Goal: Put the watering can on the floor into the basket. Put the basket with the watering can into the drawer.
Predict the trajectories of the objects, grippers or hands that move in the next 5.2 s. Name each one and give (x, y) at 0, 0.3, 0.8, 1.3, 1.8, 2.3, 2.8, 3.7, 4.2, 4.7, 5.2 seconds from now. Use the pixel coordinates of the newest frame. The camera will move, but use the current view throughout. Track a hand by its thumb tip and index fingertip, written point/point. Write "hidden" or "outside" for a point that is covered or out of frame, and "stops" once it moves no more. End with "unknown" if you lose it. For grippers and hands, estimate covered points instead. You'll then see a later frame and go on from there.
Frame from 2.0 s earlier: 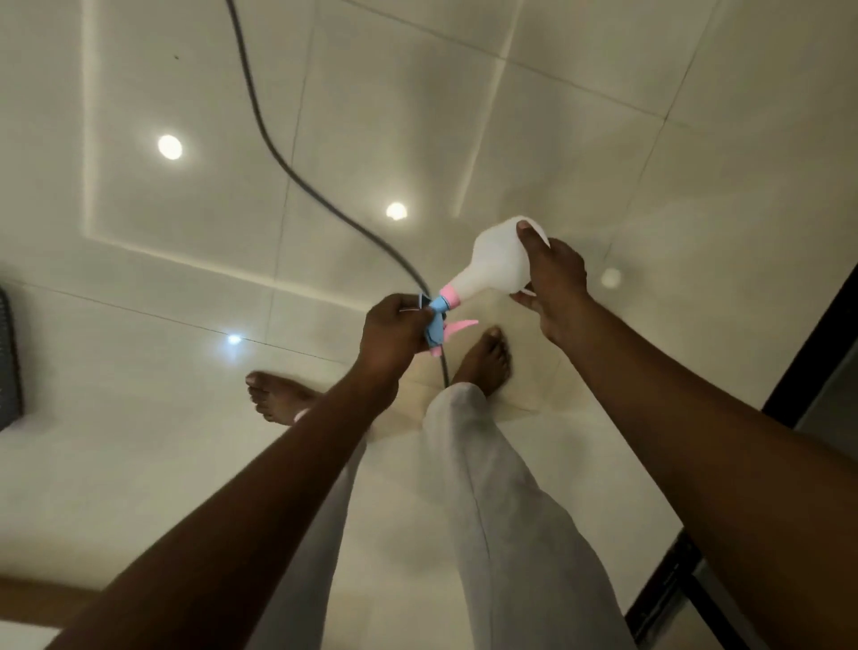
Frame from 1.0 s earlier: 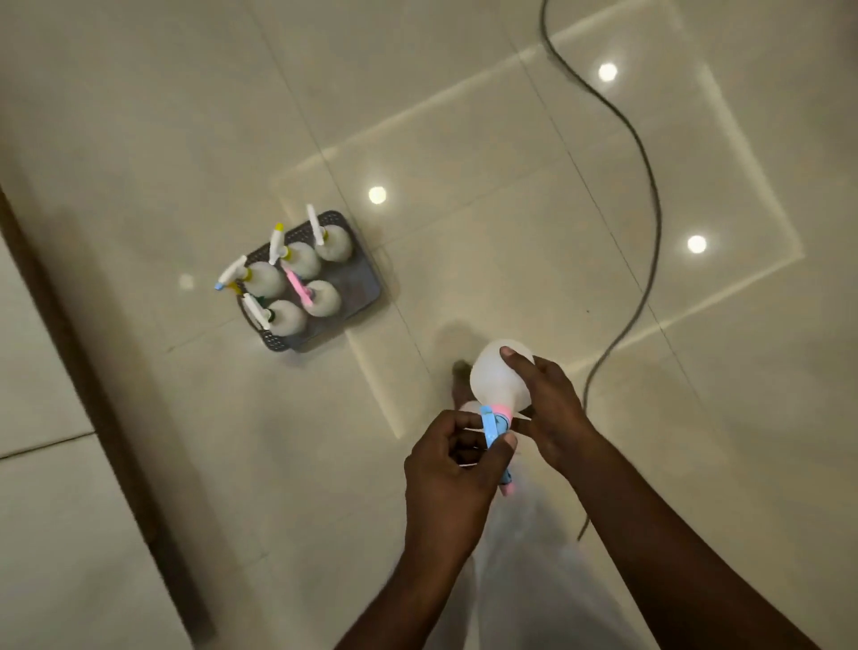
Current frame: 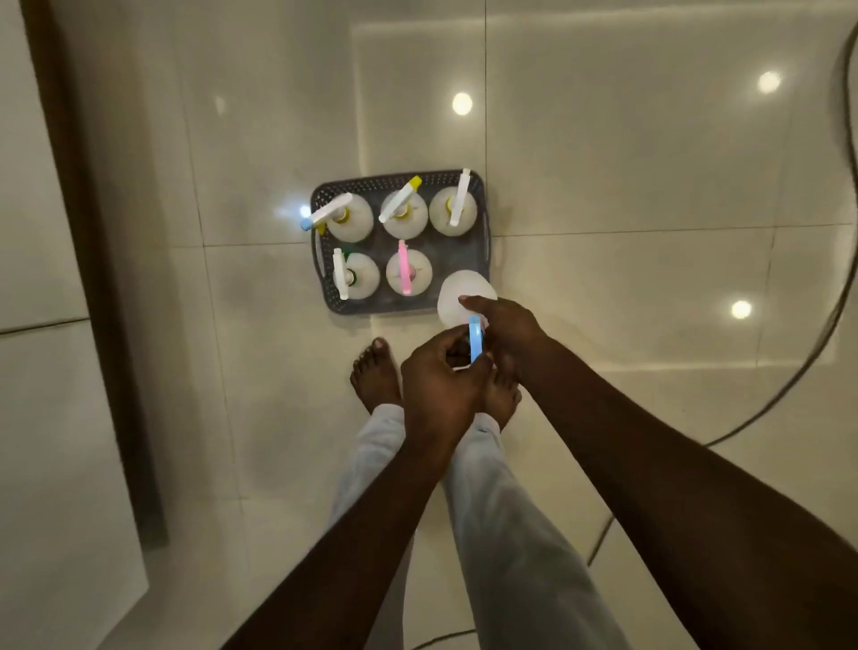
white spray bottle with blue and pink head: (469, 307) (460, 277) (459, 262) (460, 259) (460, 264) (465, 265) (469, 287) hidden hidden hidden outside
gray plastic basket of spray bottles: (401, 243) (401, 243) (401, 243) (401, 243) (401, 243) (407, 237) (396, 258) outside outside outside outside
left hand: (486, 352)/(477, 329) (477, 299)/(468, 286) (470, 270)/(457, 261) (461, 268)/(444, 263) (295, 299)/(296, 289) (314, 251)/(321, 250) (276, 276)/(284, 274) unknown
right hand: (460, 300)/(470, 311) (449, 269)/(460, 284) (448, 252)/(465, 267) (455, 250)/(472, 263) (505, 236)/(505, 242) (490, 228)/(485, 229) (495, 237)/(485, 238) unknown

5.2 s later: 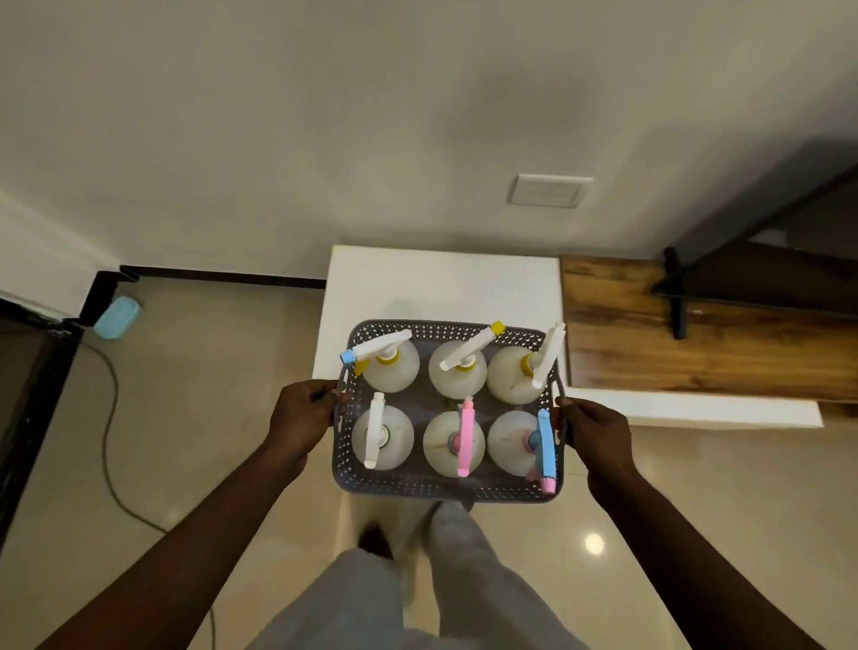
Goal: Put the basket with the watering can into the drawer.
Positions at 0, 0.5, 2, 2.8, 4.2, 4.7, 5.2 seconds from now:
white spray bottle with blue and pink head: (521, 442) (508, 376) (503, 362) (503, 362) (503, 362) (499, 360) (500, 463)
gray plastic basket of spray bottles: (449, 411) (451, 349) (451, 338) (451, 338) (451, 338) (449, 338) (437, 436)
white cabinet drawer: hidden hidden hidden (437, 444) (437, 486) stops
left hand: (340, 396)/(355, 393) (370, 338)/(384, 332) (314, 391)/(321, 387) (308, 460)/(302, 452) (336, 379)/(335, 368) (376, 340)/(383, 340) (348, 436)/(358, 431)
right hand: (564, 404)/(551, 410) (533, 344)/(527, 344) (539, 414)/(534, 412) (556, 465)/(567, 466) (550, 393)/(552, 384) (527, 345)/(522, 345) (533, 437)/(523, 431)

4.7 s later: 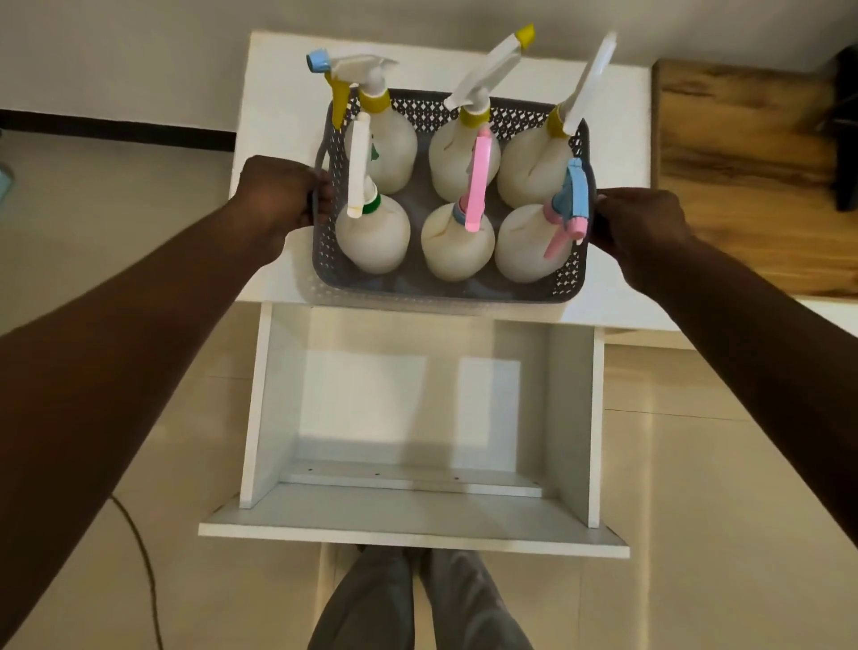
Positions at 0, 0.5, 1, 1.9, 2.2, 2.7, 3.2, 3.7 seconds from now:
white spray bottle with blue and pink head: (540, 233) (541, 408) (520, 496) (489, 436) (487, 436) (486, 429) stops
gray plastic basket of spray bottles: (453, 198) (429, 360) (435, 450) (433, 407) (432, 404) (432, 396) stops
white cabinet drawer: (422, 429) (422, 429) (422, 429) (422, 429) (422, 429) (422, 429) (425, 419) (425, 378)
left hand: (317, 187)/(330, 185) (256, 358)/(277, 349) (301, 435)/(317, 433) (342, 404)/(347, 407) (343, 400)/(346, 403) (239, 494)/(197, 467) (238, 531)/(231, 506) (254, 426)/(250, 411)
right hand: (596, 202)/(585, 203) (611, 363)/(590, 351) (579, 462)/(567, 450) (525, 414)/(522, 407) (521, 415)/(518, 406) (593, 490)/(600, 460) (608, 533)/(602, 522) (605, 432)/(599, 437)

